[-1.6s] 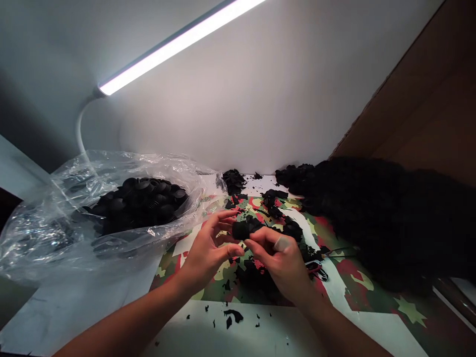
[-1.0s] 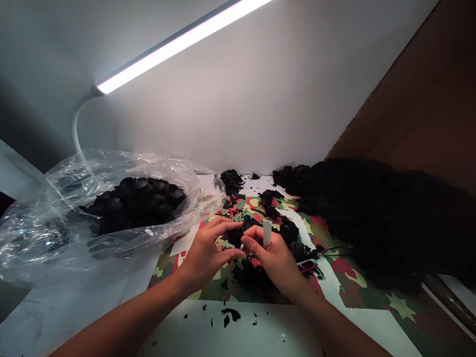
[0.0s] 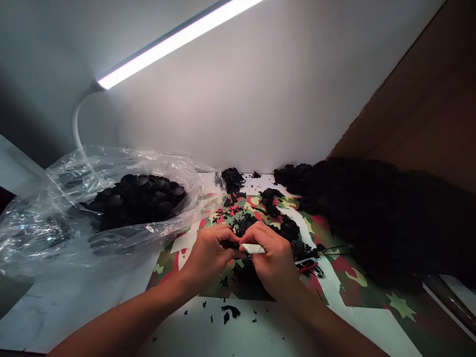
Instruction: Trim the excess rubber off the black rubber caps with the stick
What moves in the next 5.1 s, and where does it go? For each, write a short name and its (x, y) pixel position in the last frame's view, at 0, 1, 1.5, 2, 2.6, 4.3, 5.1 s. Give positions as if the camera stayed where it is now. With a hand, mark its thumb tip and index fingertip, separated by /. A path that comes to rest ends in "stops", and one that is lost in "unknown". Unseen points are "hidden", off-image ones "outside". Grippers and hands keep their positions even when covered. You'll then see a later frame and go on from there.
white stick: (253, 249) (263, 225) (277, 218) (267, 228) (288, 215) (246, 176) (284, 225)
black rubber cap: (234, 244) (240, 241) (236, 234) (242, 240) (230, 227) hidden hidden
black rubber sheet with caps: hidden hidden hidden hidden (257, 235) (257, 235) (251, 247)
left hand: (240, 250)/(242, 250) (249, 248)/(245, 245) (245, 243)/(236, 233) (252, 253)/(245, 236) (225, 220)/(233, 219) unknown
right hand: (252, 244)/(244, 251) (253, 229)/(255, 239) (259, 221)/(255, 230) (248, 231)/(253, 246) (263, 222)/(273, 230) (235, 178)/(237, 176) (260, 222)/(256, 230)

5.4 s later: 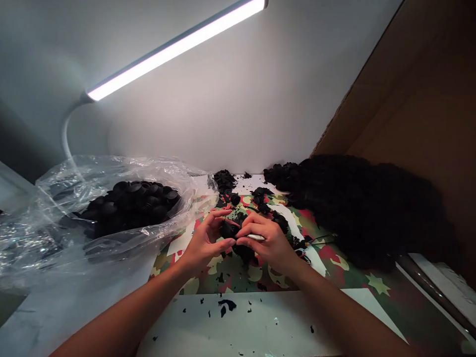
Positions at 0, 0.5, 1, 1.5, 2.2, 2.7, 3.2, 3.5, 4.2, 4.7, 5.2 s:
white stick: (255, 238) (282, 224) (271, 237) (274, 237) (266, 232) (256, 233) (247, 255) (249, 238) (256, 240) (256, 236) (260, 240)
black rubber sheet with caps: (241, 242) (239, 238) (236, 239) (236, 239) (241, 237) (240, 239) (239, 235) (238, 232) (235, 240) (240, 236) (240, 232)
left hand: (236, 240)/(231, 215) (234, 233)/(225, 227) (229, 227)/(221, 225) (230, 229)/(220, 225) (232, 233)/(226, 225) (231, 228)/(225, 223) (235, 245)/(230, 238) (223, 248)/(224, 235) (231, 236)/(224, 218) (235, 240)/(234, 233) (241, 247)/(238, 233)
right hand: (236, 238)/(238, 241) (272, 208)/(248, 224) (242, 229)/(246, 237) (244, 227)/(244, 235) (259, 217)/(257, 224) (245, 225)/(242, 224) (241, 238)/(252, 248) (252, 223)/(257, 234) (244, 237)/(245, 235) (238, 228)/(250, 241) (250, 219)/(248, 233)

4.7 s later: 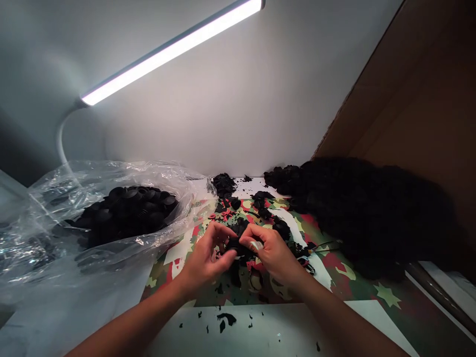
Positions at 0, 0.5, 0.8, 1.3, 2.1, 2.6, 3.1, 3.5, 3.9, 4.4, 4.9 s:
white stick: (257, 245) (260, 250) (294, 248) (272, 272) (290, 235) (238, 281) (250, 293) (266, 246) (264, 254) (269, 240) (302, 239)
black rubber cap: hidden hidden hidden hidden hidden hidden (229, 252) (231, 266) (229, 240) (229, 243) (220, 242)
left hand: (234, 249)/(233, 241) (241, 257)/(237, 241) (234, 257)/(233, 243) (231, 252)/(230, 238) (235, 251)/(224, 223) (236, 262)/(240, 235) (230, 254)/(235, 257) (233, 268)/(237, 258) (235, 249)/(234, 234) (235, 249)/(234, 234) (230, 242)/(228, 243)
right hand: (238, 237)/(250, 250) (250, 227)/(248, 241) (261, 227)/(247, 238) (239, 247)/(240, 253) (254, 223)/(251, 230) (242, 243)/(244, 259) (241, 254)/(246, 264) (251, 236)/(258, 243) (243, 238)/(246, 247) (236, 240)/(243, 257) (269, 218)/(250, 239)

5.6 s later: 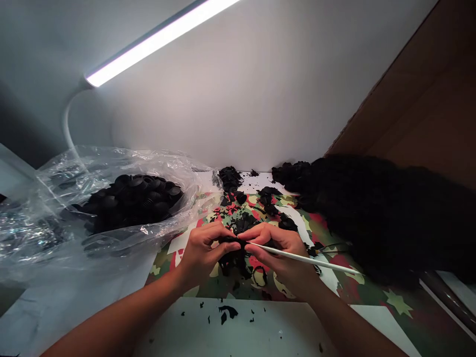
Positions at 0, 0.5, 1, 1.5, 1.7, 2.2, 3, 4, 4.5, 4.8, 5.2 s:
white stick: (299, 258) (296, 264) (303, 243) (296, 253) (294, 256) (302, 246) (293, 263) (286, 252) (272, 227) (258, 255) (251, 256)
left hand: (240, 241)/(237, 245) (240, 243)/(238, 246) (238, 242)/(234, 245) (239, 243)/(234, 248) (241, 245)/(235, 249) (242, 244)/(240, 242) (243, 248)/(235, 256) (245, 254)/(236, 254) (230, 247)/(245, 220) (240, 248)/(244, 223) (235, 245)/(234, 232)
right hand: (247, 245)/(255, 255) (247, 239)/(254, 254) (256, 232)/(257, 243) (249, 242)/(253, 254) (249, 240)/(251, 251) (254, 230)/(254, 239) (245, 249)/(248, 256) (250, 234)/(249, 244) (251, 228)/(242, 233) (238, 244)/(243, 239) (241, 244)/(243, 238)

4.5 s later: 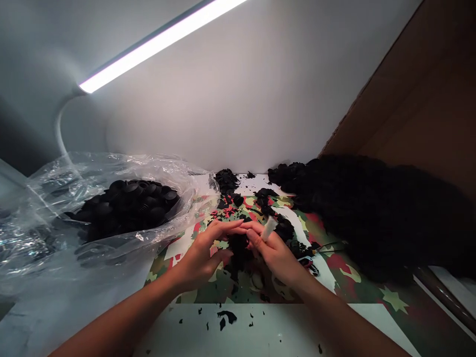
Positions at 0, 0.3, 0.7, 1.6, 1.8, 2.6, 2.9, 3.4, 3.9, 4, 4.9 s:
white stick: (269, 229) (255, 258) (249, 259) (247, 269) (240, 285) (256, 255) (271, 227) (270, 224) (251, 238) (256, 235) (235, 255)
black rubber cap: (237, 242) (232, 245) (228, 239) (227, 244) (228, 250) (227, 242) (231, 240) (231, 239) (226, 237) (172, 212) (143, 213)
left hand: (227, 251)/(242, 223) (237, 252)/(241, 226) (233, 248)/(231, 235) (230, 249)/(232, 245) (235, 258)/(233, 256) (235, 250)/(229, 237) (238, 248)/(235, 234) (223, 232)/(233, 229) (229, 242)/(233, 226) (186, 208)/(193, 198) (133, 197)/(144, 197)
right hand: (248, 231)/(240, 236) (235, 247)/(240, 242) (238, 247)/(240, 241) (239, 248)/(239, 249) (234, 251)/(245, 264) (240, 238)/(241, 256) (237, 240)/(245, 258) (240, 236)/(248, 257) (244, 234)/(238, 231) (248, 230)/(247, 242) (236, 259)/(232, 243)

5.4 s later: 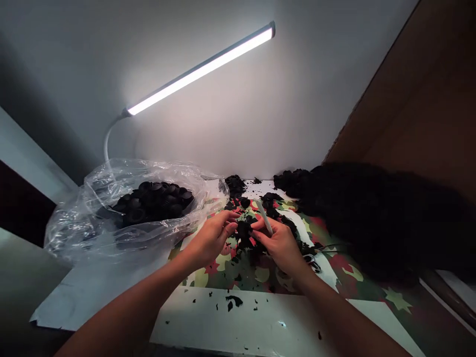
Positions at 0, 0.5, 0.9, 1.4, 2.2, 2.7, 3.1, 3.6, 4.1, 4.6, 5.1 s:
white stick: (265, 218) (264, 219) (255, 230) (283, 243) (273, 242) (298, 236) (239, 252) (241, 244) (232, 286) (243, 268) (261, 227)
black rubber cap: (243, 229) (238, 229) (237, 231) (234, 227) (240, 233) (233, 236) (237, 240) (236, 235) (235, 240) (231, 233) (235, 238)
left hand: (238, 225)/(242, 222) (235, 223)/(227, 234) (242, 233)/(231, 242) (236, 228)/(228, 235) (240, 236)/(237, 244) (231, 231)/(232, 238) (236, 232)/(239, 234) (240, 245)/(246, 234) (240, 233)/(240, 240) (232, 228)/(234, 229) (243, 244)/(241, 231)
right hand: (250, 229)/(252, 234) (250, 224)/(253, 237) (244, 231)/(254, 244) (251, 226)/(249, 229) (254, 224)/(249, 226) (262, 227)/(257, 230) (247, 242)/(237, 242) (250, 240)/(247, 250) (243, 251)/(245, 270) (236, 253)/(236, 256) (244, 228)/(249, 249)

